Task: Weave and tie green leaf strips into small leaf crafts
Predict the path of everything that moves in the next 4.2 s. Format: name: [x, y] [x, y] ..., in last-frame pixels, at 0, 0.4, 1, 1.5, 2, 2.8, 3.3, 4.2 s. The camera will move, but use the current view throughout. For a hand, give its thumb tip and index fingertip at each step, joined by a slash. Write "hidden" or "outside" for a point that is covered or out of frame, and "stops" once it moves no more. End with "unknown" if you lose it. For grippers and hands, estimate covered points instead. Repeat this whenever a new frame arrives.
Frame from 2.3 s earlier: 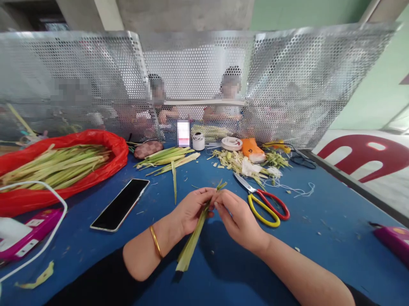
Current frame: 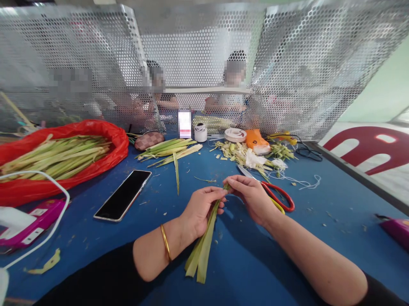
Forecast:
left hand: [228, 191]/[226, 192] [226, 192]/[226, 191] [226, 191]/[225, 191] [227, 191]/[224, 193] [223, 188]/[223, 189] [222, 190]/[223, 190] [227, 191]/[227, 193] [221, 186]/[220, 188]
right hand: [227, 179]/[226, 184] [227, 182]/[226, 182] [227, 184]/[225, 183] [227, 183]/[224, 181] [226, 184]/[224, 182] [224, 181]/[223, 182] [224, 183]/[225, 185] [221, 190]/[224, 196]

